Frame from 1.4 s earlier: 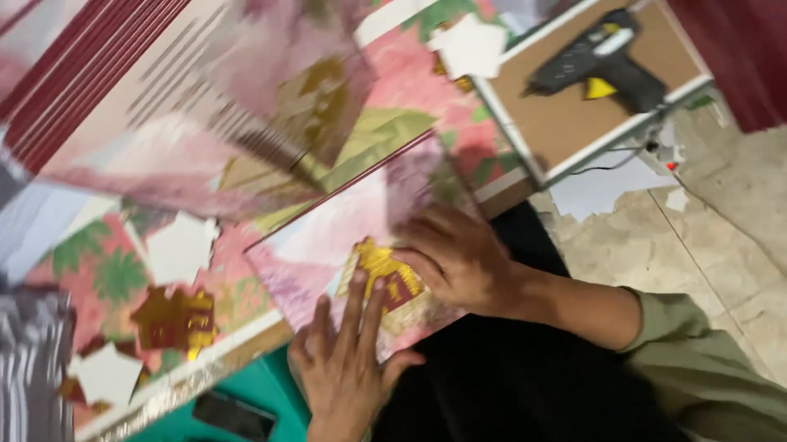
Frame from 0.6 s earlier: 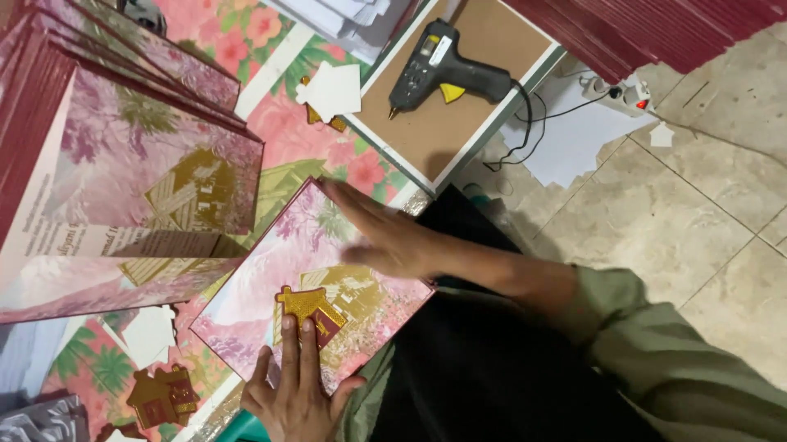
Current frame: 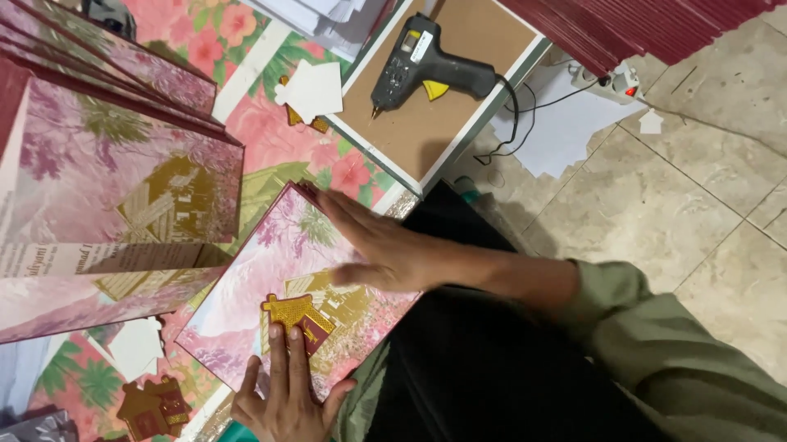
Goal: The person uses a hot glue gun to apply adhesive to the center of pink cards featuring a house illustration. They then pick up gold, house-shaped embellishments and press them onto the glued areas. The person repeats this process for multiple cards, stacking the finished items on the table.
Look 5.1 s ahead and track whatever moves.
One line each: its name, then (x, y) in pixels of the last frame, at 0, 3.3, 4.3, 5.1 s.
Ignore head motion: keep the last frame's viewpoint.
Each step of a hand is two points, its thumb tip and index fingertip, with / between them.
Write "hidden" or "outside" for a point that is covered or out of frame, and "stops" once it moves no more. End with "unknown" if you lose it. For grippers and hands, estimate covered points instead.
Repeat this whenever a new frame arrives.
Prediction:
pink illustrated card: (299, 297) (314, 303) (291, 327) (218, 285)
pink illustrated card: (117, 215) (117, 215) (207, 160) (283, 352)
left hand: (355, 379)/(291, 329) (272, 399)/(233, 401) outside/(217, 441) (340, 403)/(320, 404)
right hand: (334, 275)/(320, 197) outside/(753, 106) (250, 47)/(255, 37) (450, 100)/(456, 72)

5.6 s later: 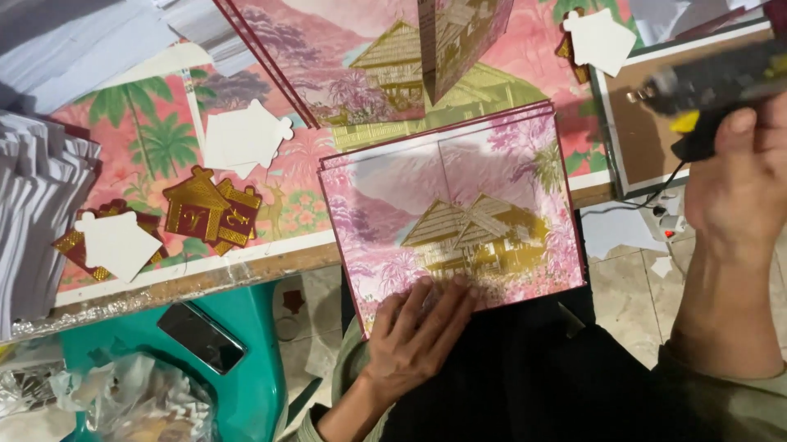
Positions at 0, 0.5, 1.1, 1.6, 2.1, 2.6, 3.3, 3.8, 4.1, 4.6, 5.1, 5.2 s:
black hot glue gun: (719, 88) (504, 204) (486, 200) (521, 145) (664, 106) (693, 101) stops
pink illustrated card: (387, 55) (387, 55) (387, 55) (387, 55) (387, 55) (387, 55) (387, 55) (387, 55) (378, 8) (487, 183) (465, 226) (463, 229)
gold house embellishment: (194, 205) (194, 205) (194, 205) (194, 205) (196, 210) (480, 232) (457, 231) (457, 231) (456, 233) hidden hidden hidden
left hand: (462, 308)/(473, 292) (457, 309)/(473, 287) (456, 306)/(471, 285) (370, 275)/(369, 263) (195, 212)/(161, 197) (451, 271)/(433, 236) (472, 340)/(459, 246) (476, 342)/(456, 239) (476, 345)/(458, 240) (479, 369)/(450, 352) (458, 323)/(454, 289) (455, 322)/(452, 295)
right hand: (737, 118)/(746, 85) (518, 196)/(530, 179) (504, 184)/(513, 171) (533, 169)/(564, 147) (658, 127)/(661, 126) (505, 218)/(500, 208) (478, 222)/(474, 213) (484, 186)/(485, 179) outside (622, 149)/(627, 146) (672, 129)/(723, 111) (667, 138)/(722, 110)

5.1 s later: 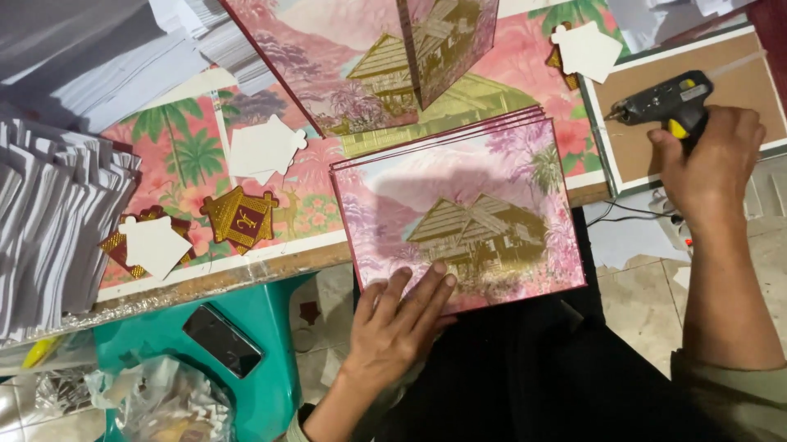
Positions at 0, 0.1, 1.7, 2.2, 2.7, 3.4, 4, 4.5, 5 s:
black hot glue gun: (670, 103) (671, 103) hidden (689, 122) (703, 116) (700, 124) stops
gold house embellishment: (242, 217) (242, 217) (234, 216) (245, 214) (223, 211) (449, 288) (483, 209) (462, 217) (462, 223)
left hand: (456, 312)/(451, 279) (453, 310)/(449, 285) (274, 226)/(214, 200) (265, 226)/(203, 208) (214, 221)/(189, 199) (454, 286)/(428, 232) (437, 279)/(407, 228) (477, 321)/(461, 244) (478, 321)/(460, 241)

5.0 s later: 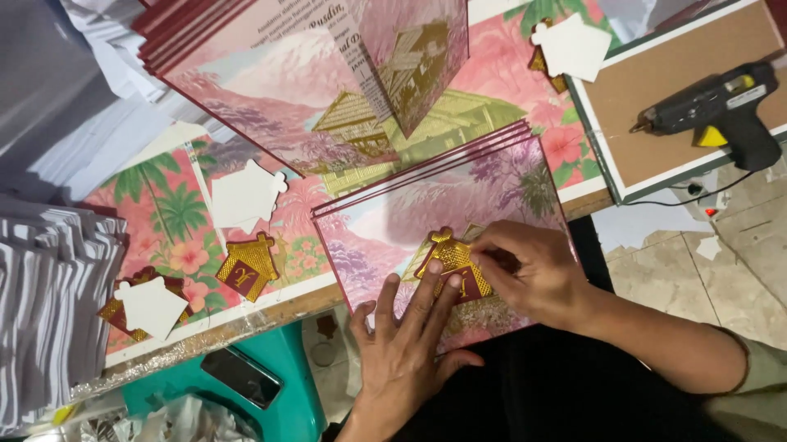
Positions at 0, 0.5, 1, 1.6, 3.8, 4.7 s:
black hot glue gun: (716, 110) (716, 110) (711, 110) (706, 110) (649, 105) (658, 114)
pink illustrated card: (332, 80) (341, 70) (588, 73) (459, 272) (451, 256) (451, 256)
gold house embellishment: (453, 268) (456, 285) (457, 299) hidden hidden hidden
gold house embellishment: (248, 266) (248, 266) (248, 266) (248, 266) (247, 275) (506, 229)
left hand: (484, 358)/(455, 280) (483, 372)/(454, 293) (432, 421)/(384, 365) (475, 369)/(462, 328) (258, 281)/(210, 280) (442, 330)/(407, 275)
right hand: (471, 258)/(469, 259) (407, 51)/outside (738, 71)/(768, 40) (688, 139)/(759, 110) (651, 124)/(671, 118) (529, 221)/(525, 199)

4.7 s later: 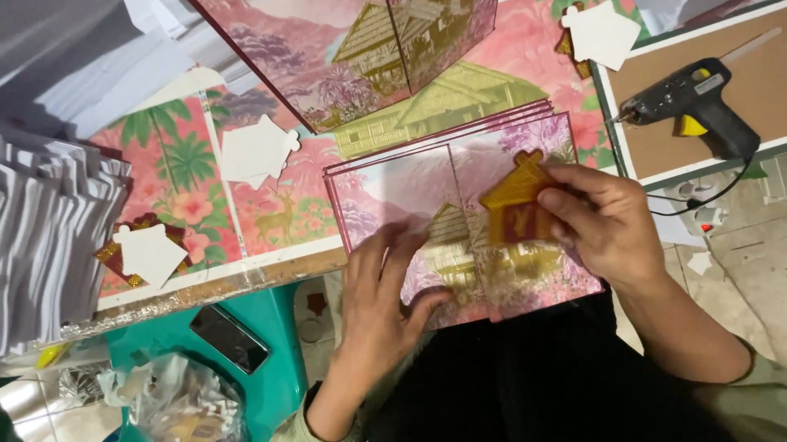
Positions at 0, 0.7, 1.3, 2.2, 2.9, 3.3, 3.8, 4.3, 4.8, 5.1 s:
black hot glue gun: (689, 103) (689, 103) (689, 103) hidden (694, 95) (660, 124) (490, 202) (507, 180) (685, 68) (720, 97)
pink illustrated card: (363, 55) (363, 55) (363, 55) (547, 76) (473, 234) (470, 223) (462, 225) (466, 226) stops
gold house embellishment: (523, 203) (475, 240) (468, 251) (468, 251) hidden hidden hidden hidden hidden hidden
pile of white-backed house cutouts: (258, 151) (258, 151) (254, 142) (279, 179) stops
left hand: (453, 291)/(423, 234) (488, 336)/(469, 251) (331, 189)/(284, 141) (324, 296)/(284, 245) (482, 324)/(480, 297) (483, 318)/(478, 295) (477, 311)/(476, 291) (474, 315)/(476, 294) (316, 210)/(272, 177) (296, 186)/(277, 183)
right hand: (546, 197)/(544, 175) (492, 243)/(487, 224) (539, 131)/(546, 99) (717, 53)/(726, 4) (675, 132)/(743, 105) (644, 165)/(691, 131) (511, 189)/(525, 180) (530, 174)/(545, 156) (662, 110)/(733, 59) (699, 125)/(745, 110)

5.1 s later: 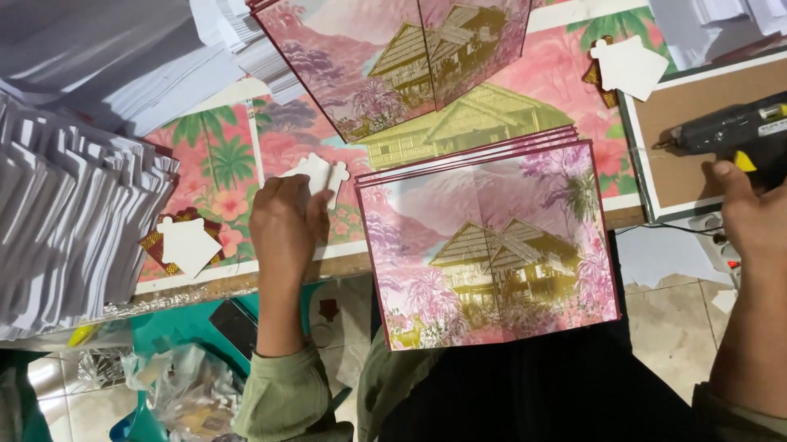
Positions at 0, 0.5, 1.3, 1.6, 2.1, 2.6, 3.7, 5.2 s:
black hot glue gun: (738, 133) (736, 132) (736, 132) (736, 132) (736, 132) (736, 132) (741, 127) (521, 209)
pink illustrated card: (396, 61) (396, 61) (396, 61) (396, 61) (396, 61) (396, 61) (499, 243) (470, 239)
gold house embellishment: (307, 176) (280, 197) (474, 266) (535, 228) (492, 258) (489, 258) hidden hidden
left hand: (323, 194)/(306, 190) (279, 199)/(272, 184) (454, 284)/(445, 259) (462, 307)/(422, 244) (501, 356)/(481, 264) (501, 356)/(483, 265) (495, 349)/(477, 296) (483, 338)/(475, 307)
right hand: (717, 158)/(763, 146) (642, 179)/(671, 143) (503, 269)/(500, 230) (566, 232)/(562, 203) (511, 261)/(504, 239) (540, 104)/(546, 97) (685, 170)/(751, 139) (564, 201)/(560, 184)

